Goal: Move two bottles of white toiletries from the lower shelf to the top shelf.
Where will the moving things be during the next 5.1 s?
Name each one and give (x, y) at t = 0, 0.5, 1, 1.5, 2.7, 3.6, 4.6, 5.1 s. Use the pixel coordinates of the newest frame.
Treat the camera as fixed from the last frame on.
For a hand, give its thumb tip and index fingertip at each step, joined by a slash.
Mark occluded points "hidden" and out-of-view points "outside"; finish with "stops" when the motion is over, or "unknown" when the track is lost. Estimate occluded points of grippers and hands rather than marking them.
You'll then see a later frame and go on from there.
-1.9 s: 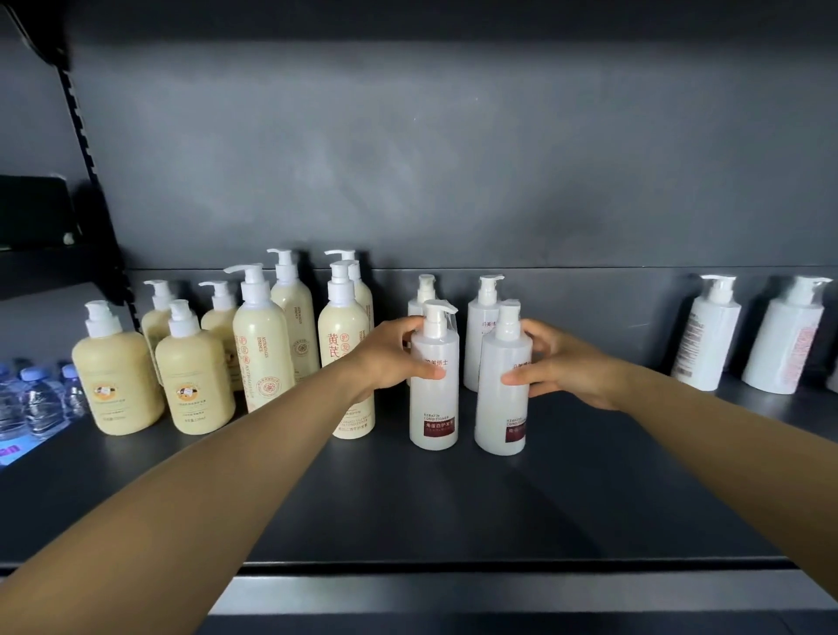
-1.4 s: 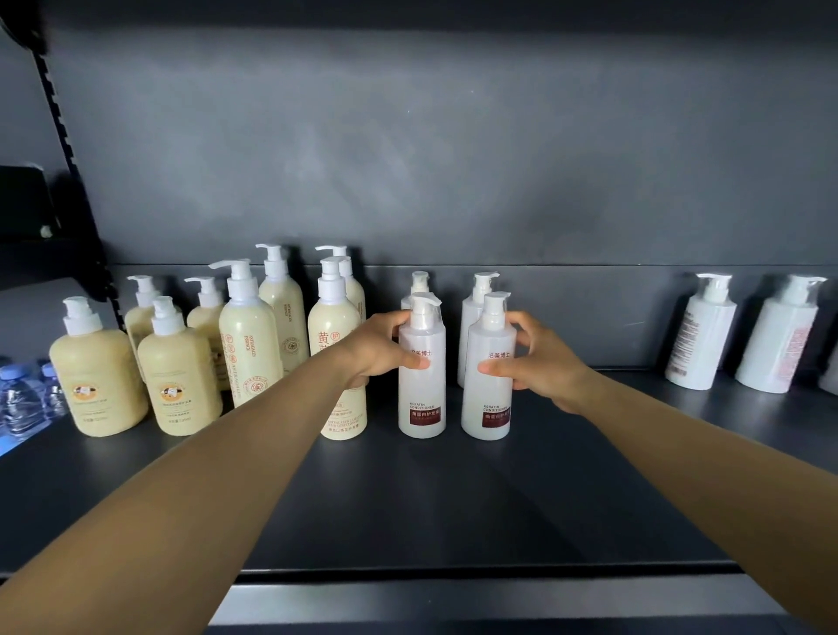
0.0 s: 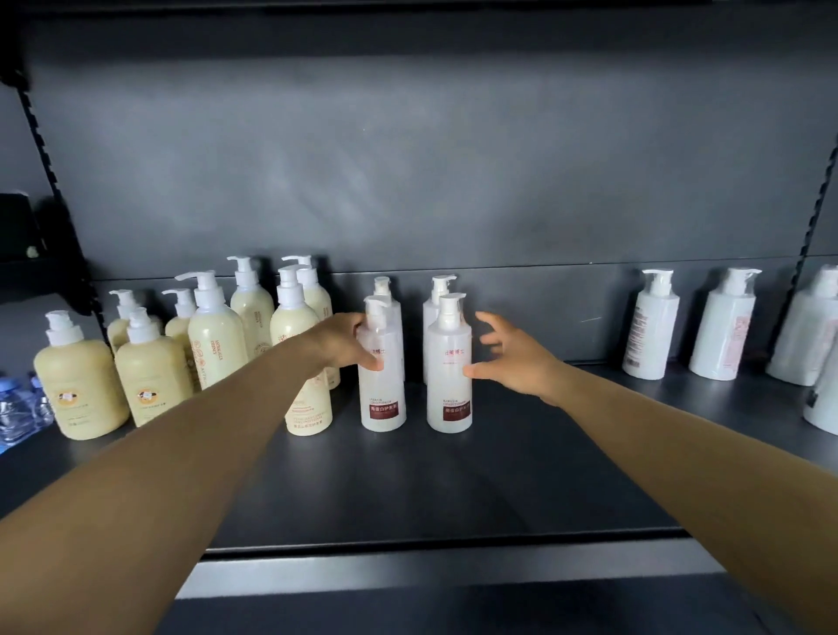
white pump bottle with red label: (826, 389) (826, 389) (826, 389) (826, 389) outside (577, 359) (536, 370) (540, 368)
white pump bottle with red label: hidden outside outside outside outside (689, 356) (605, 376) (594, 375)
left hand: (381, 371)/(372, 332) (509, 404)/(471, 332) (637, 433)/(581, 348) (785, 414)/(715, 336) outside (591, 350)/(565, 322) (549, 347)/(531, 317) (541, 355)/(532, 329)
right hand: (462, 370)/(474, 314) (682, 399)/(643, 330) outside/(788, 355) outside outside (681, 347)/(680, 310) (603, 370)/(597, 333) (598, 365)/(585, 326)

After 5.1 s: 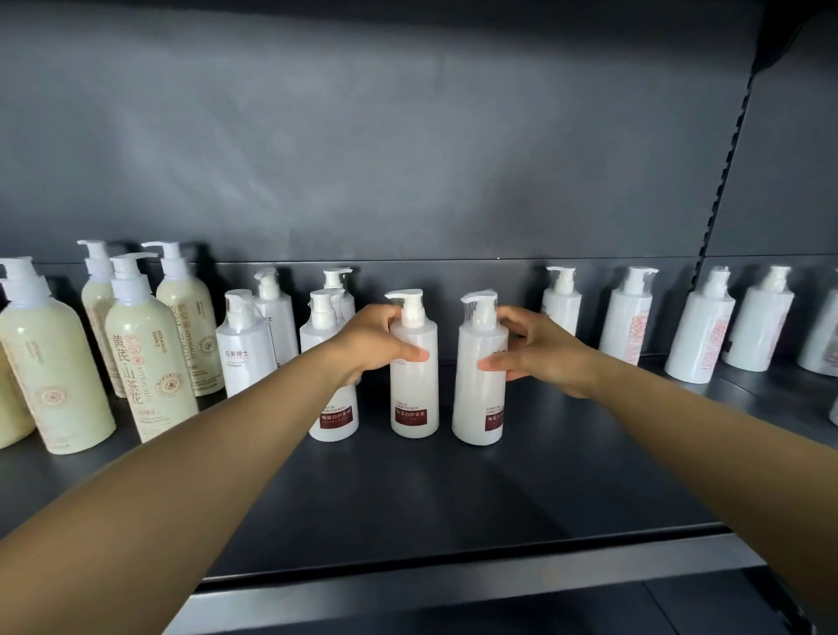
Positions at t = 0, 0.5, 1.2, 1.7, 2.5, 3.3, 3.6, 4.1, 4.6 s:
white pump bottle with red label: (414, 372) (414, 339) (410, 335) (408, 336) (416, 311) stops
white pump bottle with red label: (479, 377) (471, 342) (463, 334) stops
white pump bottle with red label: (559, 310) (559, 310) (559, 310) (559, 310) (559, 310) (559, 310) (559, 310) (559, 329) (557, 329)
left hand: (426, 356)/(422, 328) (426, 323)/(403, 292) (420, 327)/(397, 295) (419, 326)/(398, 296) (428, 339)/(394, 313) (518, 382)/(501, 319) (550, 355)/(529, 306) (565, 340)/(546, 316) (572, 329)/(558, 303)
right hand: (482, 367)/(474, 325) (463, 333)/(471, 299) (456, 326)/(463, 293) (457, 331)/(462, 294) (503, 338)/(495, 294) (706, 409)/(678, 335) (721, 377)/(696, 320) (642, 332)/(639, 297) (625, 329)/(623, 305)

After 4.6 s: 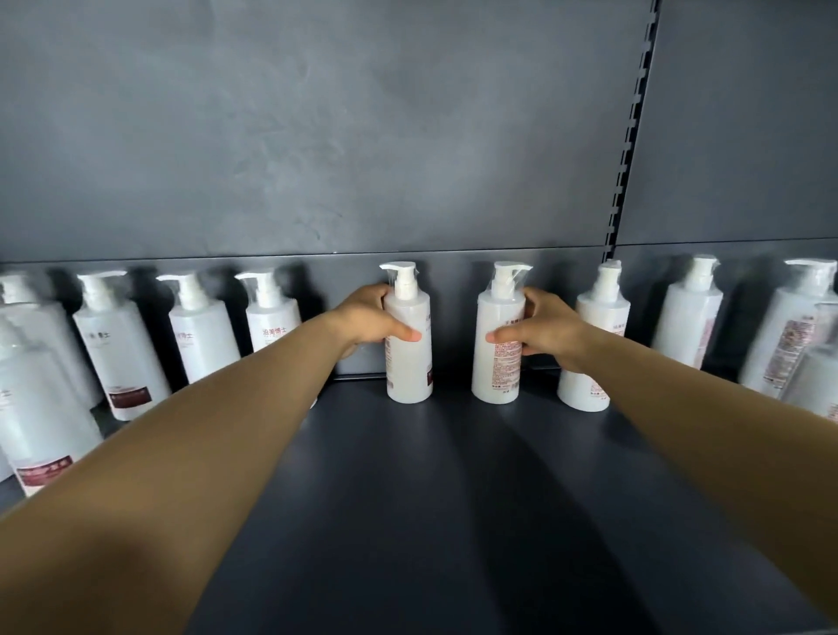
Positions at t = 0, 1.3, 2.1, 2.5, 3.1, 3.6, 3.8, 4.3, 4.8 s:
white pump bottle with red label: (409, 342) (155, 415) (147, 409) (145, 411) (146, 411) (147, 410) (147, 409) (144, 410) (143, 397)
white pump bottle with red label: (498, 342) (260, 421) (249, 421) (252, 420) (242, 415) (240, 413) (238, 414) (237, 414) (249, 387)
left hand: (418, 343)/(414, 308) (158, 403)/(167, 362) (150, 379)/(161, 344) (141, 385)/(159, 345) (145, 384)/(162, 345) (144, 384)/(165, 346) (142, 384)/(165, 345) (142, 384)/(166, 347) (125, 412)/(117, 364)
right hand: (489, 342)/(495, 310) (229, 416)/(279, 359) (208, 392)/(261, 343) (227, 401)/(259, 349) (221, 397)/(254, 348) (221, 395)/(250, 350) (219, 396)/(248, 352) (216, 397)/(249, 353) (233, 420)/(268, 340)

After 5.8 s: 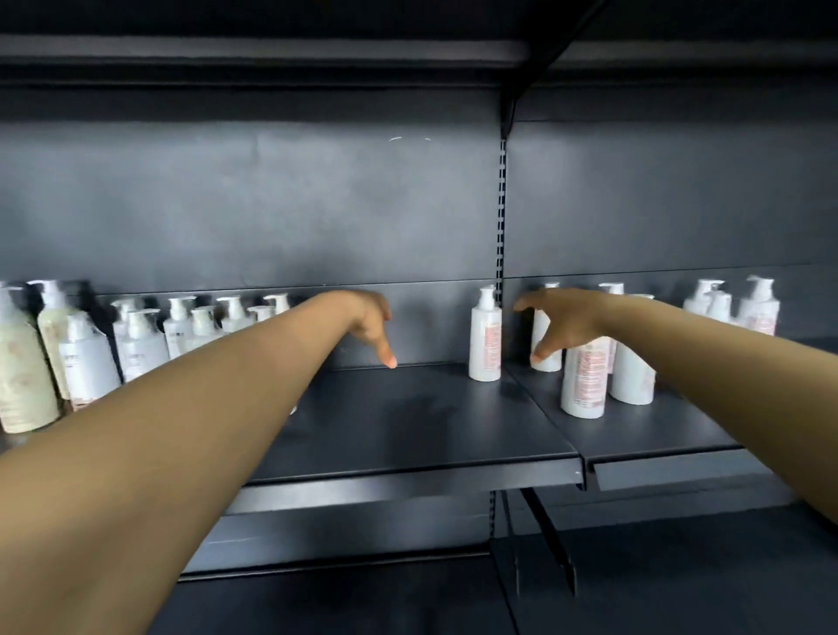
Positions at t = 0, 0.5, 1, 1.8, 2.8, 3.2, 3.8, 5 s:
white pump bottle with red label: (486, 340) (486, 340) (486, 340) (485, 340) (421, 335) (353, 354) (348, 356) (344, 348)
white pump bottle with red label: (585, 368) (585, 368) (585, 368) (578, 370) (497, 347) (409, 363) (404, 365) (392, 351)
left hand: (400, 357)/(387, 308) (475, 363)/(459, 315) (487, 351)/(466, 309) (500, 333)/(476, 313) (432, 322)/(419, 307) (362, 340)/(350, 326) (356, 345)/(351, 323) (360, 327)/(332, 313)
right hand: (530, 359)/(513, 302) (619, 353)/(603, 294) (601, 354)/(585, 319) (598, 355)/(571, 333) (507, 337)/(489, 312) (402, 350)/(398, 325) (399, 355)/(391, 329) (376, 338)/(387, 311)

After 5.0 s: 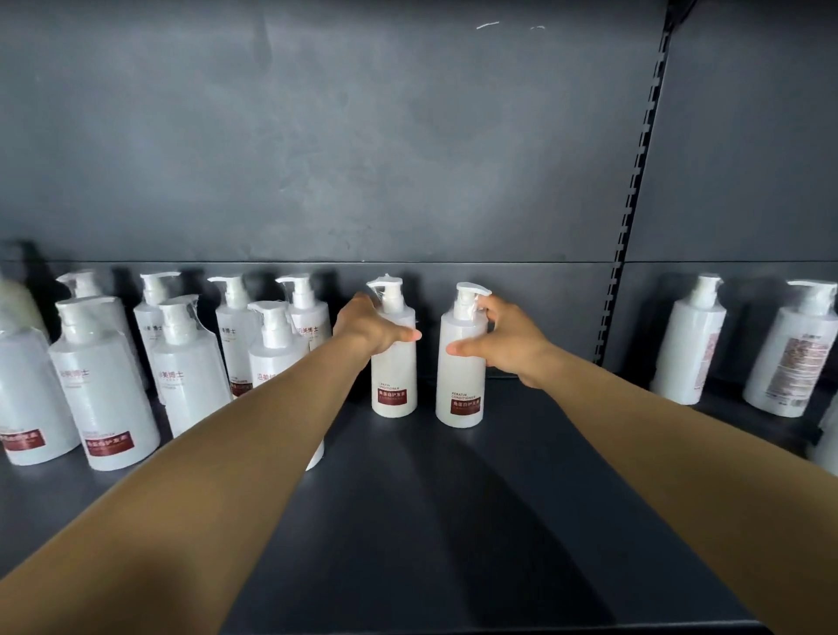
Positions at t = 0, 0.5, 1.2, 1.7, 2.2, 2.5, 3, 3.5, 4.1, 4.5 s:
white pump bottle with red label: (393, 355) (391, 352) (391, 349) (390, 350) (391, 349) (390, 348) (385, 349) (387, 349) (387, 333) (387, 333)
white pump bottle with red label: (461, 364) (460, 358) (457, 353) stops
left hand: (418, 330)/(376, 302) (407, 326)/(389, 310) (407, 328)/(392, 307) (406, 328)/(391, 305) (405, 328)/(390, 307) (404, 326)/(387, 308) (398, 327)/(382, 308) (400, 347)/(373, 314) (449, 392)/(430, 310) (527, 481)/(501, 356)
right hand: (445, 350)/(459, 306) (449, 344)/(456, 303) (449, 340)/(454, 302) (448, 339)/(451, 302) (449, 338)/(450, 300) (450, 338)/(448, 303) (450, 339)/(448, 302) (463, 342)/(461, 304) (574, 390)/(547, 313) (727, 503)/(666, 384)

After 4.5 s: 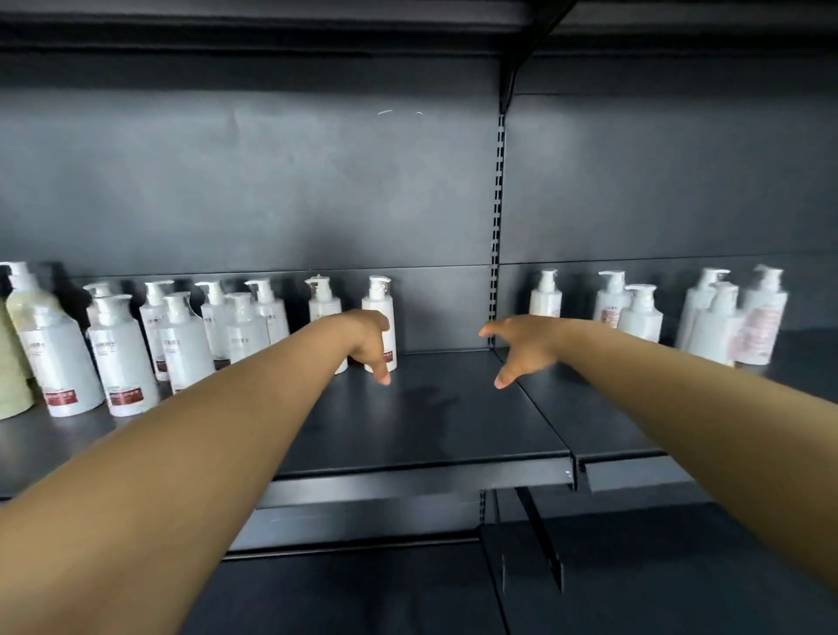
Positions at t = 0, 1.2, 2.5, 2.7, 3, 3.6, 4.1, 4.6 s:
white pump bottle with red label: (639, 321) (639, 321) (531, 334) (434, 340) (336, 353) (324, 353) (315, 355) (317, 353)
white pump bottle with red label: (716, 331) (716, 331) (608, 332) (512, 336) (402, 353) (391, 354) (382, 356) (373, 352)
left hand: (388, 380)/(385, 318) (656, 352)/(602, 303) (542, 331)/(518, 304) (444, 334)/(425, 309) (350, 347)/(331, 321) (344, 334)/(320, 307) (325, 337)/(318, 319) (326, 337)/(316, 317)
right hand: (495, 384)/(479, 328) (753, 329)/(720, 281) (613, 326)/(591, 296) (514, 332)/(500, 302) (400, 347)/(392, 315) (382, 348)/(378, 320) (370, 345)/(380, 318) (360, 345)/(374, 316)

